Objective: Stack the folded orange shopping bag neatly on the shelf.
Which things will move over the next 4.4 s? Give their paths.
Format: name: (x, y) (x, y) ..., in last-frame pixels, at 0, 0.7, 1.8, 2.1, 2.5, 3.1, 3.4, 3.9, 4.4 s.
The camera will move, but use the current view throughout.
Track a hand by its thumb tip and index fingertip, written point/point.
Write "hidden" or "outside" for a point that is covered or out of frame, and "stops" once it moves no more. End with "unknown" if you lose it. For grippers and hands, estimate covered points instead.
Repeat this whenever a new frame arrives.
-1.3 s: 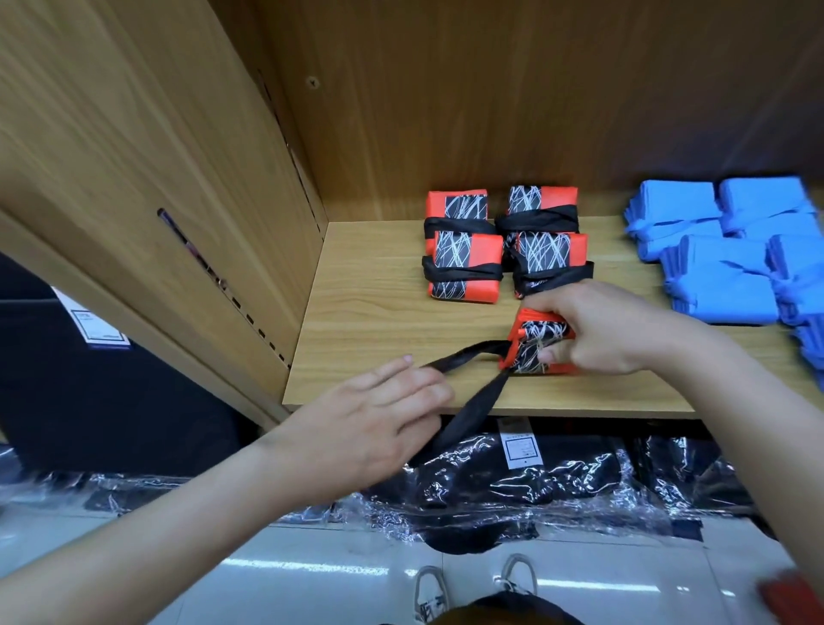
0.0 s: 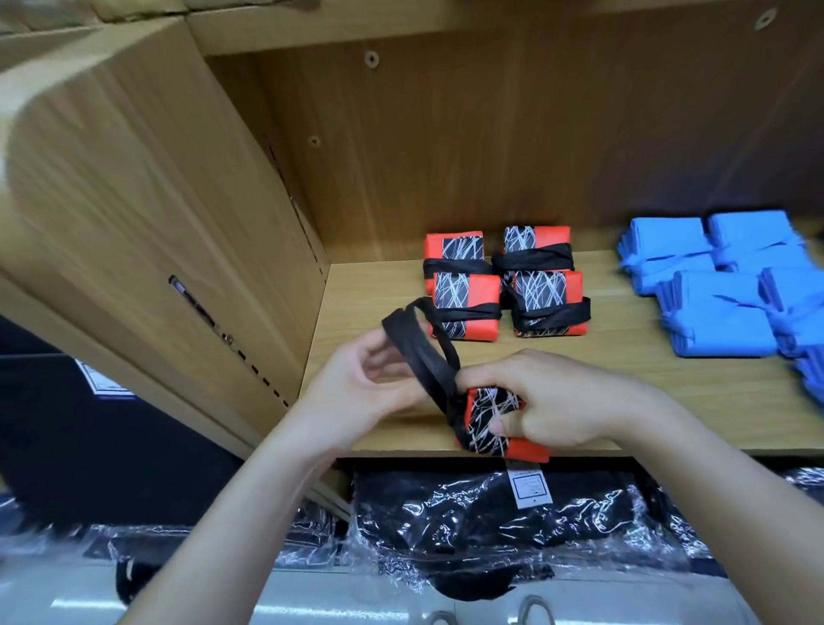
folded orange shopping bag with black straps: (502, 423) (524, 433) (491, 427) (522, 439) (536, 433) (509, 426) (511, 415) (529, 420) (541, 430)
left hand: (443, 388)/(434, 334) (430, 454)/(473, 462) (436, 346)/(446, 331) (427, 393)/(489, 291) (452, 364)/(484, 374) (453, 366)/(471, 321) (447, 369)/(465, 353) (481, 396)/(462, 423) (496, 418)/(505, 336)
right hand: (482, 420)/(438, 380) (504, 440)/(467, 418) (474, 427)/(441, 373) (505, 446)/(472, 423) (523, 442)/(480, 386) (502, 436)/(431, 358) (499, 432)/(467, 379) (519, 435)/(496, 385) (518, 424)/(500, 379)

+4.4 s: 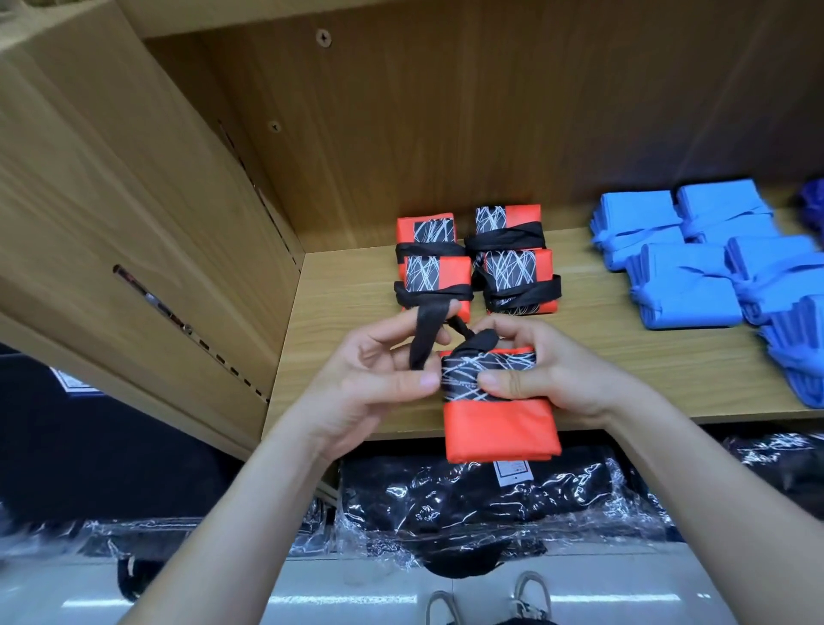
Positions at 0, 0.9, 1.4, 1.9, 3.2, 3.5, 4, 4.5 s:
folded orange shopping bag with black straps: (497, 403) (477, 381) (483, 354) (472, 342) (475, 332) (478, 337) (453, 372) (464, 368)
left hand: (446, 392)/(461, 313) (462, 410)/(466, 355) (444, 382)/(438, 350) (440, 376)/(438, 366) (439, 328)/(434, 333) (461, 353)/(427, 349) (461, 344)/(460, 322) (452, 337)/(449, 316)
right hand: (475, 398)/(463, 357) (471, 351)/(457, 357) (487, 311)/(505, 304) (462, 326)/(493, 294) (480, 327)/(491, 316) (497, 330)/(505, 310) (468, 358)/(468, 331) (468, 357)/(465, 322)

